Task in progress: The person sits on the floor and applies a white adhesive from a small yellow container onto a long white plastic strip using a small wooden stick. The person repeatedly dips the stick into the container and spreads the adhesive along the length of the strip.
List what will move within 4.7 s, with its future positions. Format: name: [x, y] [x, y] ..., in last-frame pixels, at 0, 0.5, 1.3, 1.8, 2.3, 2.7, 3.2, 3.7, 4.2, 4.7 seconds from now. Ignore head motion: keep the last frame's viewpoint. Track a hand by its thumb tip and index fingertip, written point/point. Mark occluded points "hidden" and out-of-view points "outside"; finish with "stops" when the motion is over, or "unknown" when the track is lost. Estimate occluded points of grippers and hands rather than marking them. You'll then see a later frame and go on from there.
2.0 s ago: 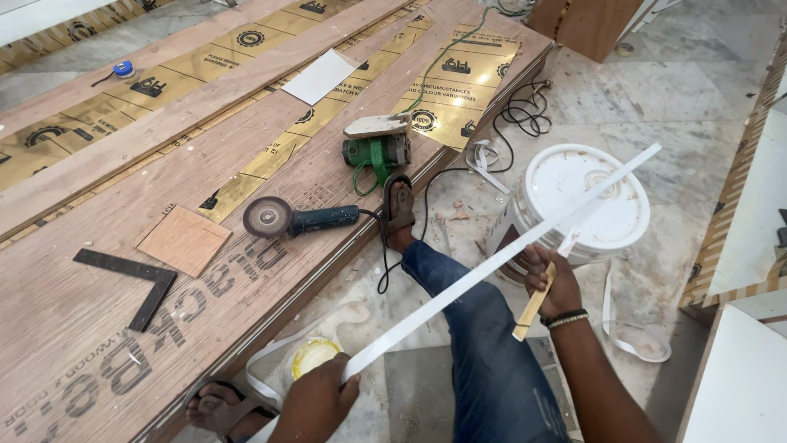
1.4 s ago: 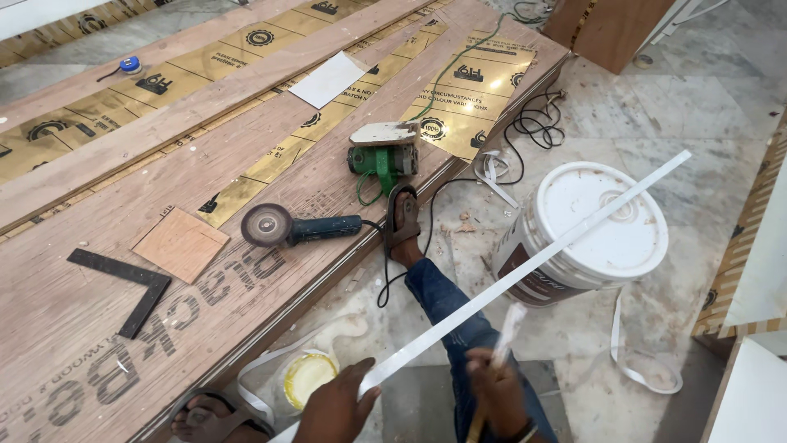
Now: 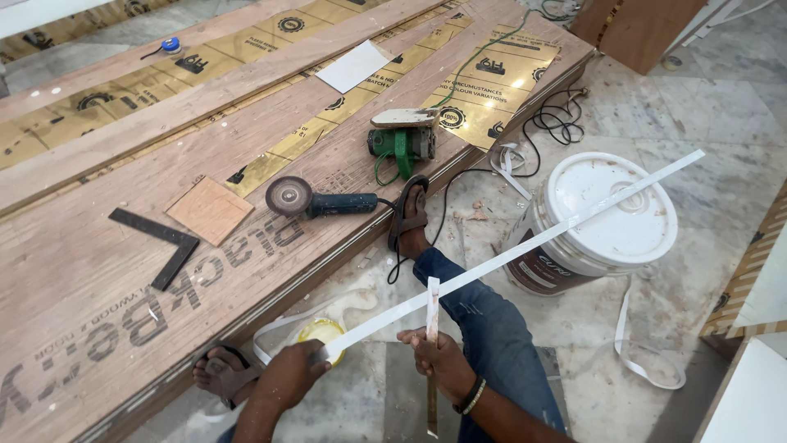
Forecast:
long white plastic strip: [412, 305] [394, 310] [367, 318] [366, 327] [378, 343] [376, 334] [379, 325] [424, 309] [416, 306] [420, 297]
small flat applicator stick: [432, 351] [456, 366] [438, 349] [412, 383] [445, 361] [445, 333] [442, 336] [423, 388] [497, 348] [493, 303]
left hand: [329, 368]/[321, 356] [329, 365]/[321, 348] [342, 347]/[337, 335] [348, 351]/[342, 336] [349, 378]/[339, 362] [361, 358]/[351, 344] [365, 352]/[356, 343] [375, 358]/[363, 345] [392, 342]/[378, 330] [415, 319]/[405, 309]
right hand: [415, 339]/[405, 342] [457, 346]/[438, 338] [430, 332]/[428, 321] [404, 380]/[408, 362] [440, 345]/[443, 330] [441, 328]/[441, 317] [439, 328]/[439, 319] [412, 376]/[417, 359] [493, 329]/[495, 315] [489, 297]/[493, 285]

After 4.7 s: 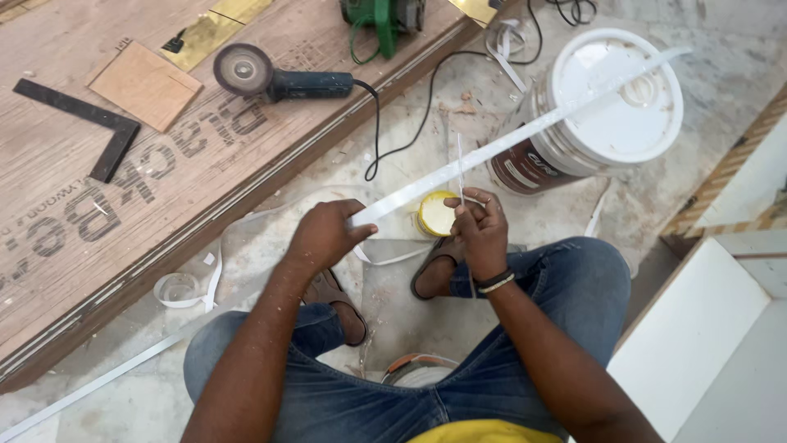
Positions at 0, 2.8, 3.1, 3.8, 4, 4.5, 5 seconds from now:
long white plastic strip: [381, 208] [415, 189] [401, 217] stops
small flat applicator stick: [464, 215] hidden [450, 241] [490, 228] [473, 233] [446, 258] [465, 248]
left hand: [374, 233]/[364, 220] [405, 223]/[417, 187] [397, 239]/[389, 228] [393, 241]/[391, 226] [391, 243]/[392, 225] [402, 241]/[397, 225] [404, 244]/[397, 203]
right hand: [459, 209]/[465, 195] [415, 202]/[412, 194] [445, 237]/[454, 219] [487, 223]/[492, 209] [468, 227]/[471, 211] [439, 260]/[447, 240] [457, 243]/[462, 225]

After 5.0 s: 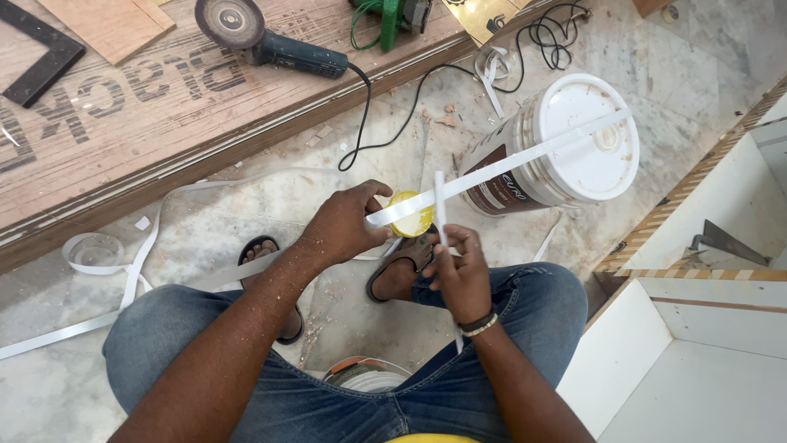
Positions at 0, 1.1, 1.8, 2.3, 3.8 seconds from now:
long white plastic strip: [391, 214] [402, 212] [408, 204] [422, 176] [419, 156]
small flat applicator stick: [445, 252] [428, 273] [400, 255] [387, 213] [484, 237]
left hand: [389, 238]/[387, 195] [380, 171]/[377, 187] [362, 167]/[369, 181] [337, 198]/[343, 204] [365, 195]/[354, 179]
right hand: [438, 245]/[445, 229] [419, 272]/[424, 248] [396, 261]/[396, 239] [386, 221]/[387, 203] [496, 227]/[465, 219]

